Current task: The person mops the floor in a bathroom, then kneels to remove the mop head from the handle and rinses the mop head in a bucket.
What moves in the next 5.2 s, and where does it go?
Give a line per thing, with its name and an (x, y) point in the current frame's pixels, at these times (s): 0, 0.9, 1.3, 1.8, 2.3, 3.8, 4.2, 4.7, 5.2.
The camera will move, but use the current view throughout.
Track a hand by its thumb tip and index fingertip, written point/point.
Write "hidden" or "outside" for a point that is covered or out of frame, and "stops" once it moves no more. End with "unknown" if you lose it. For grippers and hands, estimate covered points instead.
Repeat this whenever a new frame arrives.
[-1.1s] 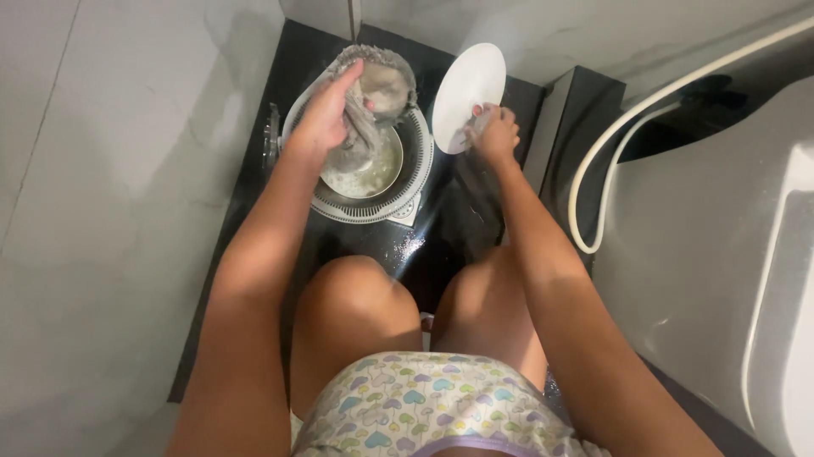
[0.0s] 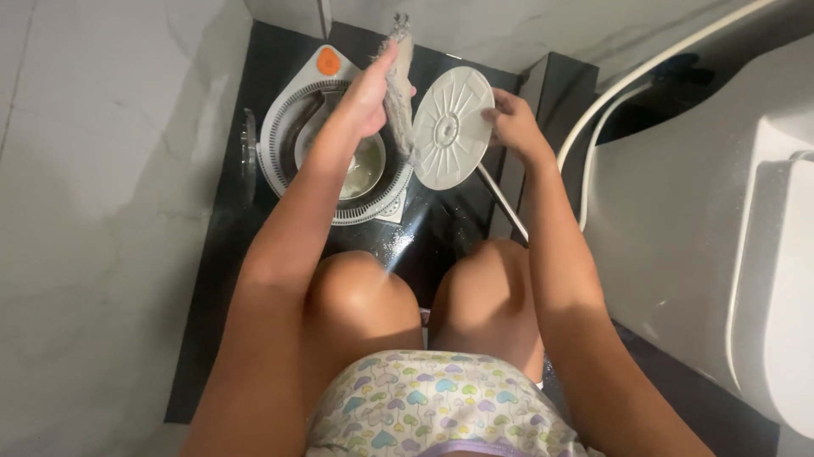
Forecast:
grey round mop pad: (399, 86) (336, 76) (367, 100) (383, 123) (380, 137) (392, 148) (389, 151) (393, 152) (397, 151)
mop with white disc head: (452, 128) (410, 139) (396, 153) (393, 167) (396, 172) (395, 152) stops
left hand: (390, 45)/(411, 61) (309, 24)/(335, 36) (358, 64)/(364, 69) (323, 121)/(331, 115) (331, 146)/(322, 143) (368, 168)/(347, 148) (374, 179)/(344, 152) (356, 168)/(350, 169) (359, 180)/(349, 157)
right hand: (489, 112)/(484, 89) (444, 107)/(435, 86) (414, 90)/(415, 97) (393, 95)/(385, 92) (407, 101)/(397, 92) (415, 174)/(435, 126) (413, 189)/(438, 126) (409, 118)/(443, 108) (413, 110)/(430, 96)

